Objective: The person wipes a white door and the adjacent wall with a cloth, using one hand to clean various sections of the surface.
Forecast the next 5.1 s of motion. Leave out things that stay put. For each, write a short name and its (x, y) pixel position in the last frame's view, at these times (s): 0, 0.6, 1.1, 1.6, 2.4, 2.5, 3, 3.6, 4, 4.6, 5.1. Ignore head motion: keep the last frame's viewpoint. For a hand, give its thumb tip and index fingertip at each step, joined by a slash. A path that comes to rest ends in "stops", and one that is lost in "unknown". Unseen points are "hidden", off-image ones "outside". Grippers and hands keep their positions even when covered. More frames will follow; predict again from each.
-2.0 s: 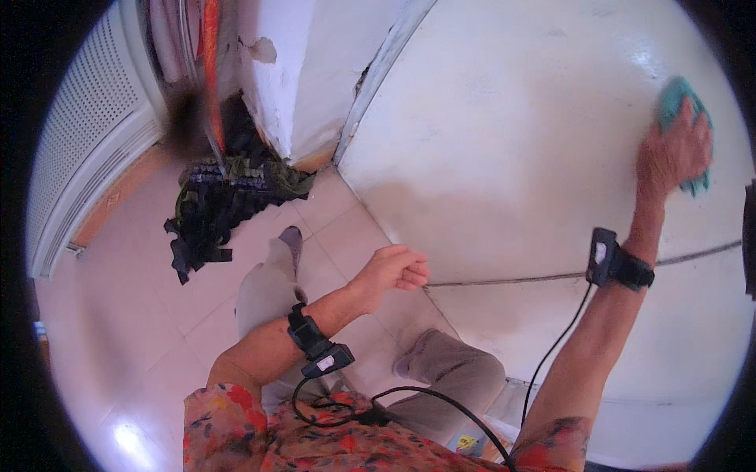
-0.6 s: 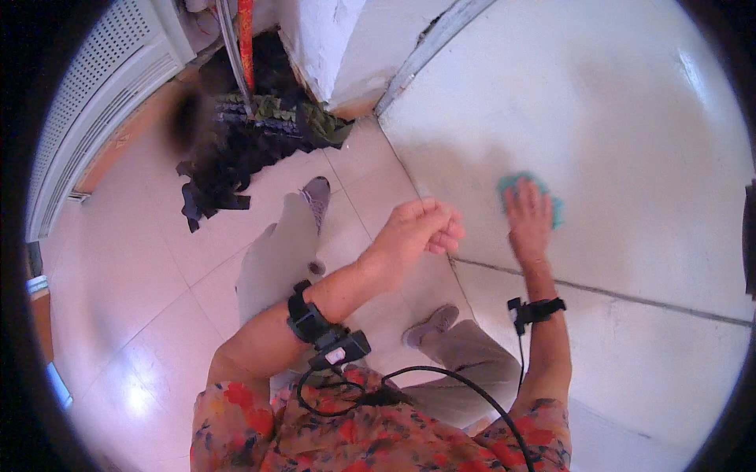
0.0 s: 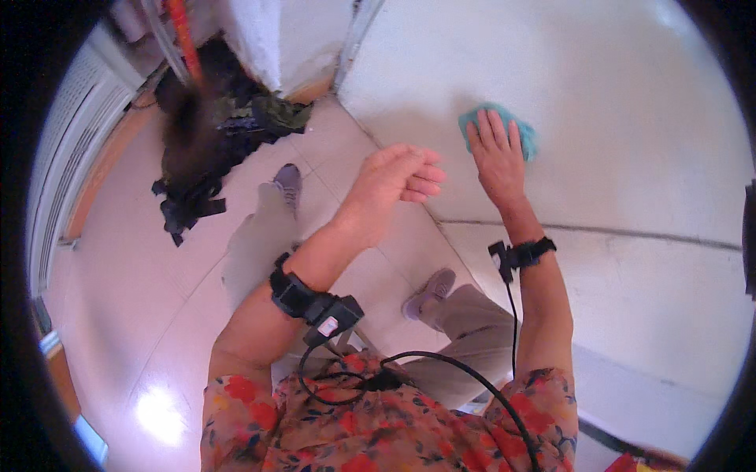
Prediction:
teal cleaning cloth: (499, 129) (600, 197) (492, 222) (480, 219) (482, 233) (495, 238) (484, 239) (417, 201) (435, 163) (363, 65) (466, 211)
left hand: (419, 152)/(434, 161) (425, 157)/(435, 165) (425, 161)/(434, 170) (422, 166)/(434, 176) (426, 154)/(439, 162) (431, 154)/(443, 162) (464, 229)/(456, 216) (404, 198)/(415, 195) (428, 164)/(428, 160) (363, 61)/(367, 61) (466, 205)/(472, 208)
right hand: (483, 149)/(474, 125) (584, 204)/(593, 180) (473, 236)/(473, 228) (465, 233)/(464, 226) (487, 245)/(481, 241) (511, 247)/(503, 240) (506, 251)/(511, 229) (448, 267)/(443, 249) (462, 278)/(455, 263) (467, 286)/(461, 271) (498, 275)/(494, 264)

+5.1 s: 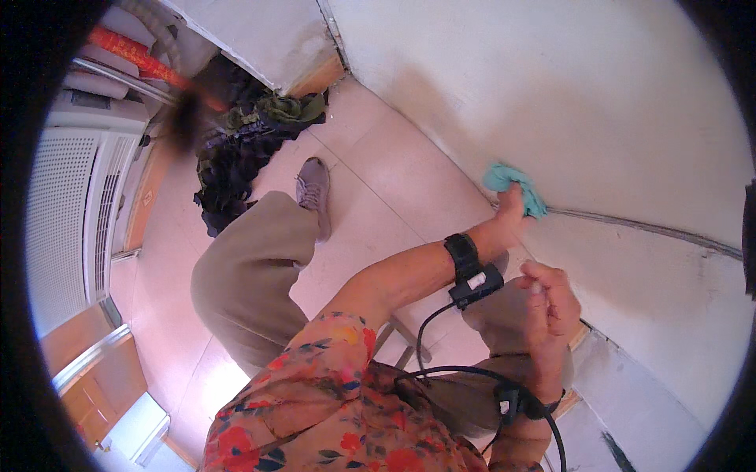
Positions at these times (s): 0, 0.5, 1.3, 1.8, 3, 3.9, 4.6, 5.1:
teal cleaning cloth: (515, 186) (426, 106) (433, 140) (507, 200) (547, 266) hidden hidden hidden
left hand: (513, 180)/(522, 182) (405, 87)/(423, 98) (435, 138)/(437, 135) (507, 185)/(515, 193) (541, 263)/(552, 257) (506, 228)/(522, 239) (526, 244)/(534, 252) (528, 240)/(534, 246)
right hand: (535, 287)/(530, 271) (571, 296)/(569, 283) (545, 287)/(540, 279) (557, 305)/(552, 291) (521, 304)/(568, 279) unknown

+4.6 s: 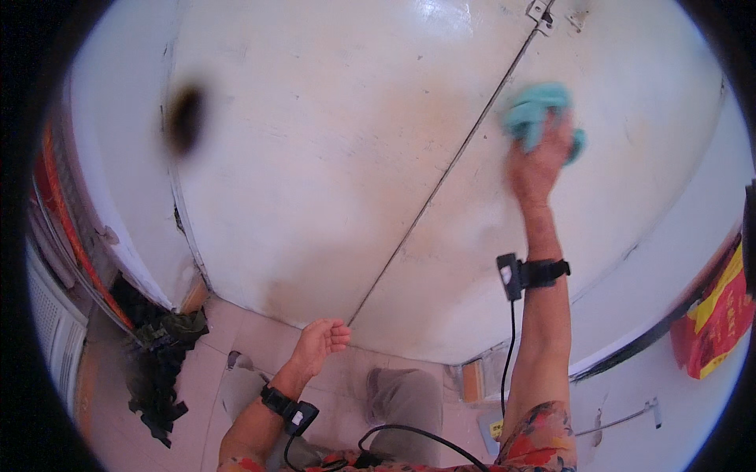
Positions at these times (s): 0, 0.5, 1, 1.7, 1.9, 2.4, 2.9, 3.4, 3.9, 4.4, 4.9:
teal cleaning cloth: (543, 118) (577, 72) (605, 189) (629, 244) (650, 165) (630, 65) (624, 27) (566, 8) outside (443, 58) (536, 30)
left hand: (329, 319)/(341, 323) (333, 320)/(342, 323) (337, 330)/(345, 335) (335, 333)/(341, 338) (336, 331)/(342, 335) (347, 334)/(355, 338) (332, 329)/(339, 333) (329, 337)/(337, 341) (320, 330)/(328, 333) (323, 338)/(331, 342) (327, 327)/(335, 332)
right hand: (521, 136)/(547, 106) (551, 82)/(577, 55) (588, 197)/(609, 180) (630, 236)/(628, 234) (648, 158)/(647, 154) (616, 60)/(640, 58) (620, 34)/(621, 13) (570, 31)/(567, 1) outside (442, 74)/(434, 42) (536, 40)/(531, 9)

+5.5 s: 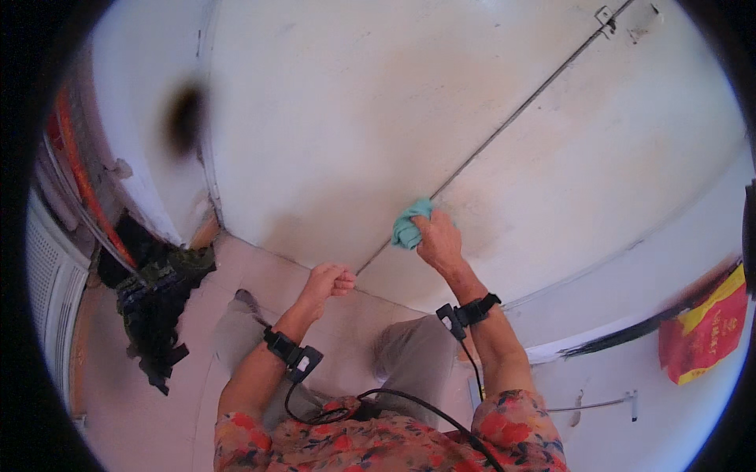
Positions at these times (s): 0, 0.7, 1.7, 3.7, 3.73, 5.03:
teal cleaning cloth: (411, 224) (344, 266) (386, 244) outside outside (439, 27)
left hand: (343, 265)/(348, 273) (339, 265)/(339, 256) (384, 251)/(379, 238) outside outside (451, 55)/(458, 19)
right hand: (426, 235)/(418, 216) (361, 283)/(375, 252) (408, 322)/(405, 312) (366, 312)/(365, 310) stops

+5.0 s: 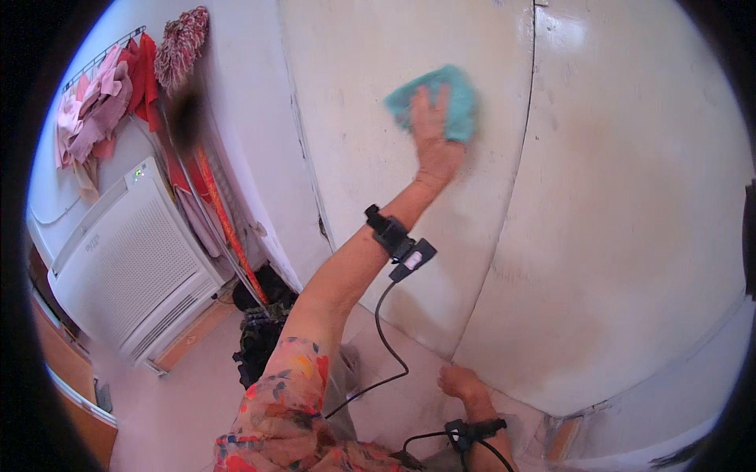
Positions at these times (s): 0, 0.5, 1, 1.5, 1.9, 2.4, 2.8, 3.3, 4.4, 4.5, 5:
teal cleaning cloth: (435, 104) (414, 133) (444, 127) (424, 330) (437, 328) (466, 338) (570, 227) (667, 216) hidden hidden (726, 175)
left hand: (461, 124)/(445, 90) (435, 157)/(422, 123) (470, 158)/(460, 123) (419, 315)/(423, 311) (429, 318)/(438, 314) (443, 324)/(465, 336) (441, 321)/(453, 329) (452, 330)/(460, 337) (450, 328)/(458, 334) (445, 327)/(453, 334) (448, 337)/(454, 344)
right hand: (442, 381)/(447, 381) (444, 387)/(450, 385) (441, 385)/(446, 383) (447, 384)/(451, 383) (460, 352)/(468, 344) (463, 349)/(475, 326) (551, 245)/(556, 216) (637, 223)/(645, 193) unknown

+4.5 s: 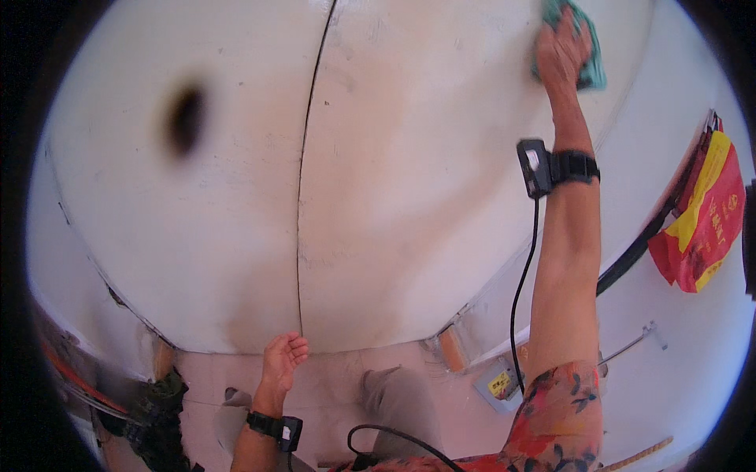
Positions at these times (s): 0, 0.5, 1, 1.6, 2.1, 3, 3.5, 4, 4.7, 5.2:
teal cleaning cloth: (573, 41) (539, 103) (535, 198) (387, 177) (510, 234) (418, 104) (356, 224) (491, 261) (384, 69) (315, 94)
left hand: (282, 335)/(293, 336) (291, 342)/(301, 344) (295, 346)/(305, 348) (297, 345)/(306, 348) (289, 350)/(300, 352) (301, 342)/(311, 345) (297, 342)/(307, 344) (292, 352)/(302, 353) (300, 344)/(309, 346) (300, 342)/(309, 343)
right hand: (541, 32)/(559, 13) (514, 112)/(534, 85) (532, 185)/(555, 178) (383, 201)/(365, 182) (512, 226)/(531, 220) (389, 124)/(381, 90) (342, 253)/(329, 236) (498, 249)/(511, 248) (367, 103)/(345, 74) (318, 121)/(284, 109)

